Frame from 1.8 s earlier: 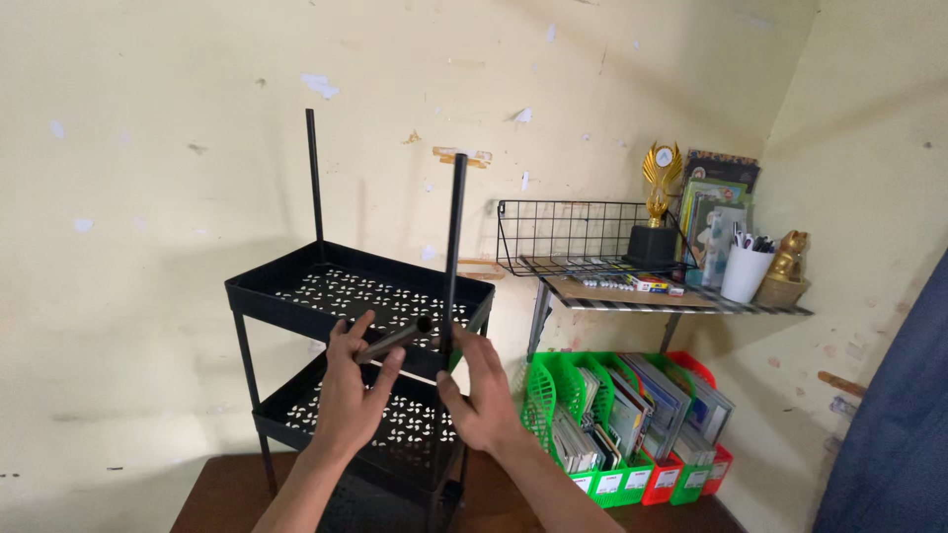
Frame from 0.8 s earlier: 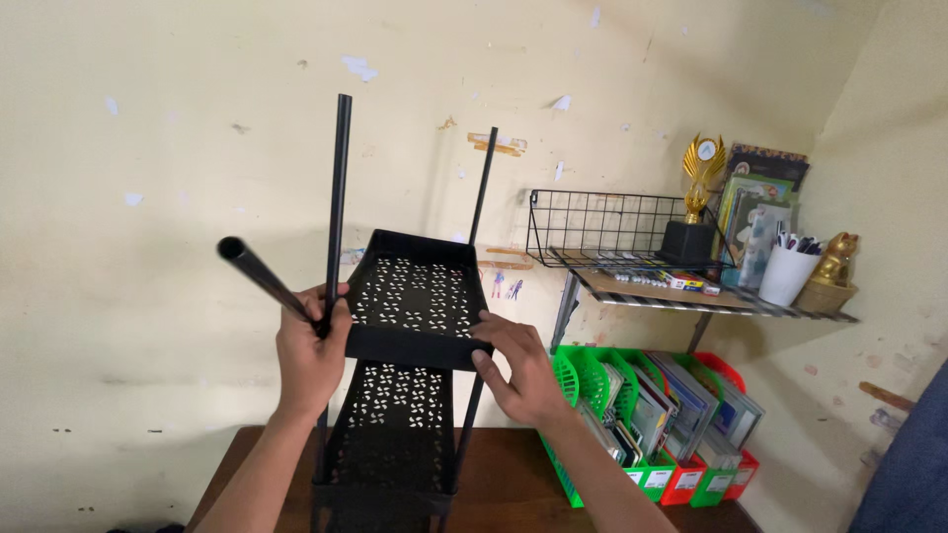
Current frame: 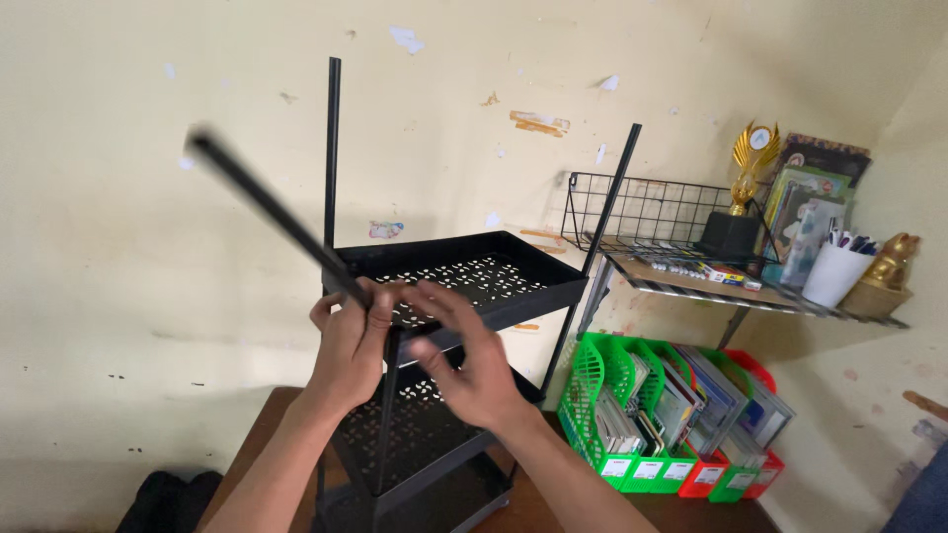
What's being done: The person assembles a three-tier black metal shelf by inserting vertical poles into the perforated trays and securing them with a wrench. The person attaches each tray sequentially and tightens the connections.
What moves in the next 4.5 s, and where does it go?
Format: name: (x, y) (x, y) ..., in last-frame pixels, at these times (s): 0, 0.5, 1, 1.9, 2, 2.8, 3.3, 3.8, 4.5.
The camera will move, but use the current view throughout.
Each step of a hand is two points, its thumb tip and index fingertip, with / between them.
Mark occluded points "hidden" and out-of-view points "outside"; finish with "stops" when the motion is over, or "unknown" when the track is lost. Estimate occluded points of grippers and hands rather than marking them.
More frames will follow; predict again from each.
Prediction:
black metal pole: (281, 219) (417, 173) (439, 184) (419, 184) (422, 188) (418, 199) (410, 190) (397, 192) (391, 198)
left hand: (385, 292)/(399, 297) (416, 325)/(412, 300) (413, 347)/(403, 307) (409, 340)/(400, 314) (408, 339)/(400, 312) (405, 341)/(394, 317) (400, 332)/(391, 309) (391, 327)/(382, 297) (393, 326)/(384, 312)
right hand: (402, 352)/(421, 277) (399, 220)/(386, 223) (426, 191)/(435, 247) (395, 208)/(416, 253) (399, 210)/(400, 258) (392, 222)/(417, 265) (383, 223)/(407, 264) (373, 213)/(375, 260) (428, 59)/(408, 134)

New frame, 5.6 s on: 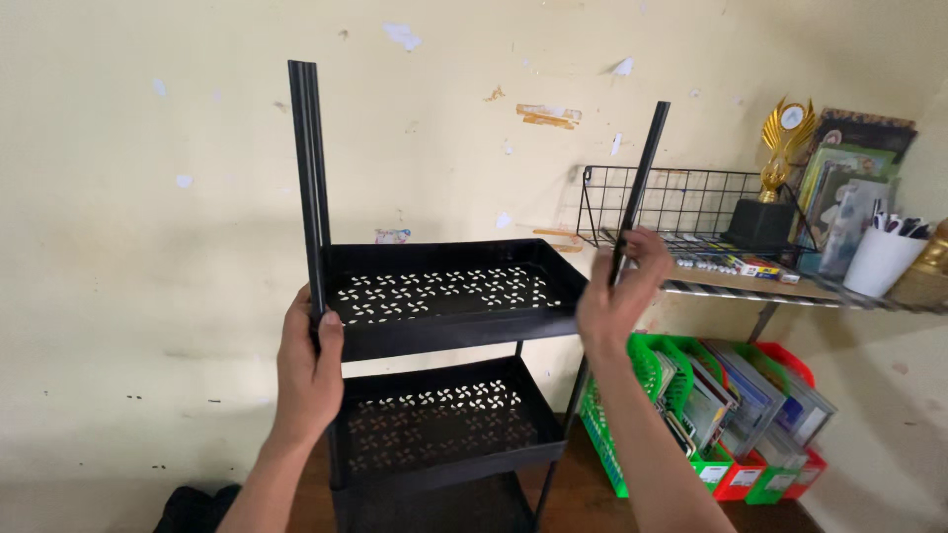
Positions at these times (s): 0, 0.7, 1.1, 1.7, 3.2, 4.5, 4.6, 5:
black tiered shelf cart: (441, 388) (439, 385) (432, 386) (416, 380) (442, 384) (458, 388) stops
black metal pole: (308, 190) (301, 167) (324, 152) (436, 142) (578, 183) hidden hidden hidden
left hand: (331, 316)/(327, 299) (368, 313)/(316, 272) (488, 398)/(433, 319) (334, 300)/(332, 279) (317, 351)/(304, 315) outside outside outside
right hand: (606, 249)/(634, 229) (589, 336)/(575, 325) (489, 463)/(494, 365) (511, 356)/(496, 328) (563, 343)/(571, 305) outside outside outside

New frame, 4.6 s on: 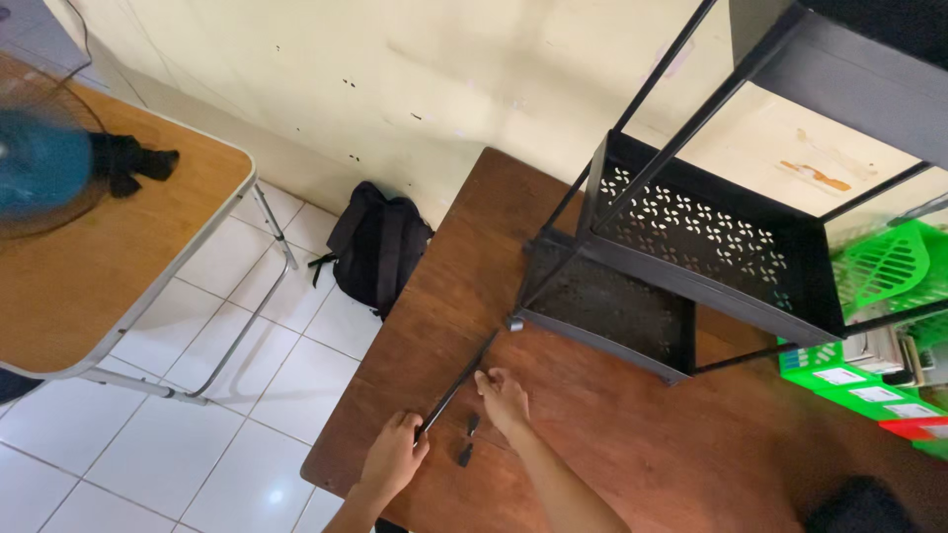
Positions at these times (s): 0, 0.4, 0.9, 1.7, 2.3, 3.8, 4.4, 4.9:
black tiered shelf cart: (714, 212) (714, 212) (714, 212) (714, 212) (714, 212) (783, 194) (801, 234) (836, 228)
black metal pole: (458, 385) (450, 386) (486, 394) (632, 398) (919, 301) outside outside outside
left hand: (427, 434)/(421, 425) (396, 423)/(392, 410) (418, 404)/(418, 387) (559, 373)/(555, 356) (774, 256)/(761, 221) outside outside outside
right hand: (478, 372)/(490, 372) (493, 346)/(483, 358) (573, 383)/(558, 384) (721, 438)/(713, 426) outside outside outside outside

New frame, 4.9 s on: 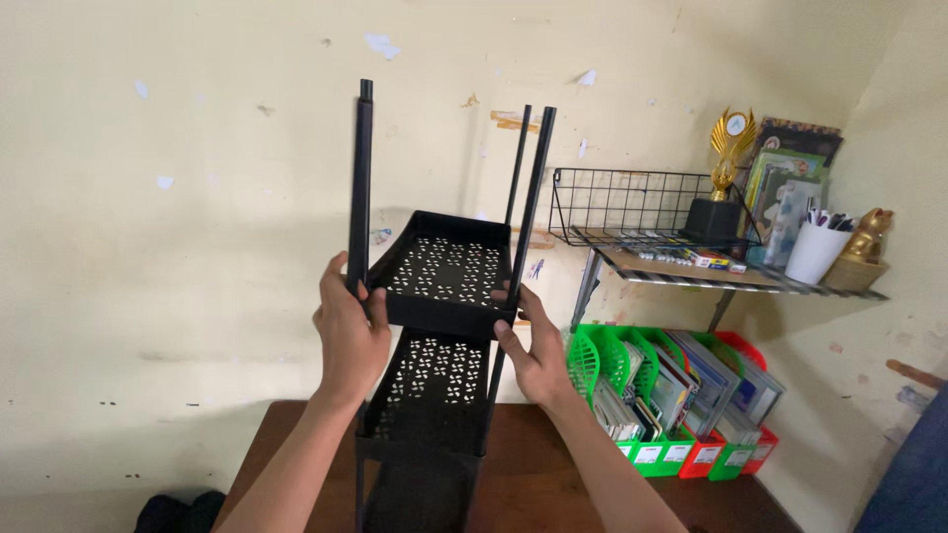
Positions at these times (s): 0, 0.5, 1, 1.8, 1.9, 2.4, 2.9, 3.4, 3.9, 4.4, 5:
black tiered shelf cart: (430, 370) (436, 363) (448, 376) (409, 368) (411, 361) (406, 372) (391, 371) (385, 377) (377, 373) stops
black metal pole: (530, 210) (418, 193) (343, 166) (290, 150) (295, 146) (316, 142) (393, 147) (382, 138) stops
black metal pole: (360, 200) (373, 200) (293, 183) (343, 250) (387, 261) (349, 205) (225, 194) (444, 157) (490, 184) (473, 198) (473, 201)
left hand: (383, 286)/(365, 281) (446, 299)/(409, 295) (353, 270)/(326, 280) (386, 315)/(351, 284) (420, 326)/(384, 286) (395, 290)/(370, 298) (308, 274)/(295, 290) (430, 289)/(428, 271) (451, 312)/(447, 298) (449, 322)/(445, 320) (454, 319)/(450, 319)
right hand: (499, 321)/(510, 281) (446, 373)/(440, 293) (586, 296)/(614, 272) (491, 345)/(520, 298) (472, 352)/(497, 300) (492, 299)/(495, 276) (454, 329)/(449, 310) (453, 268)/(440, 236) (484, 204)/(470, 230) (447, 212)/(460, 256) (450, 221)/(454, 263)

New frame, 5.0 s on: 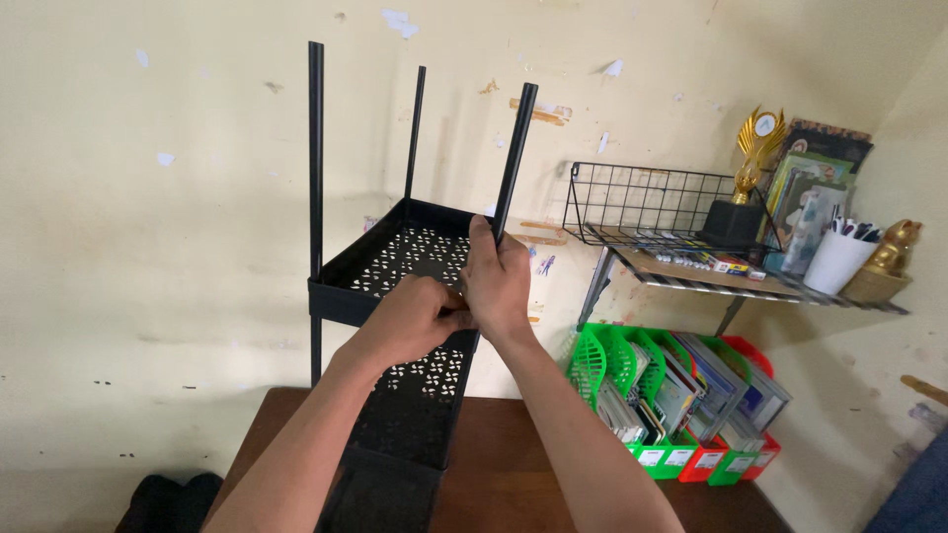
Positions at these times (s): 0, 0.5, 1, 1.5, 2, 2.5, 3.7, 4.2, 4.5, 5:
black tiered shelf cart: (397, 367) (394, 361) (388, 368) (385, 368) (390, 368) (386, 364) (387, 364) (398, 391) stops
black metal pole: (504, 200) (503, 197) (497, 208) (497, 213) (494, 218) (496, 218) (489, 209) (492, 232) stops
left hand: (476, 322)/(472, 321) (475, 325)/(464, 328) (471, 328)/(455, 333) (467, 339)/(461, 336) (470, 333)/(460, 333) (468, 332)/(462, 332) (472, 328)/(462, 301) (425, 395)/(424, 357) outside outside
right hand: (478, 220)/(480, 263) (472, 220)/(490, 263) (532, 121)/(511, 185) (540, 116)/(513, 186) (525, 129)/(499, 189) (538, 62)/(510, 134) (535, 88)/(498, 134) (452, 341)/(473, 301) outside outside

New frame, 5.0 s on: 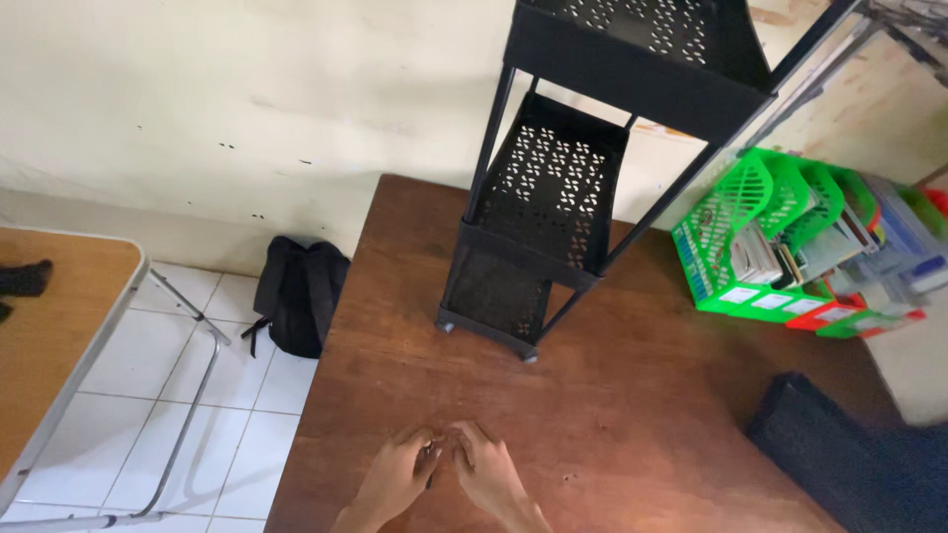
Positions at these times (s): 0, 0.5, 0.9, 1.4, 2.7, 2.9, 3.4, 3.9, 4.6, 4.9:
black perforated tray: (837, 459) (837, 459) (837, 459) (837, 459) (837, 459) (837, 459) outside (932, 457) (858, 415) (794, 415)
left hand: (437, 449)/(438, 438) (475, 474)/(478, 450) (595, 487)/(603, 461) (735, 471)/(740, 444) (861, 444)/(868, 424) (857, 443)/(862, 423) (813, 416)/(815, 374) (782, 408)/(771, 393) (728, 404)/(725, 371) (667, 419)/(662, 380)
right hand: (460, 450)/(449, 430) (510, 488)/(511, 462) (657, 509)/(661, 486) (822, 508)/(822, 487) (931, 494)/(935, 477) (927, 496)/(933, 480) outside outside (892, 447)/(904, 415) (843, 429)/(854, 395)

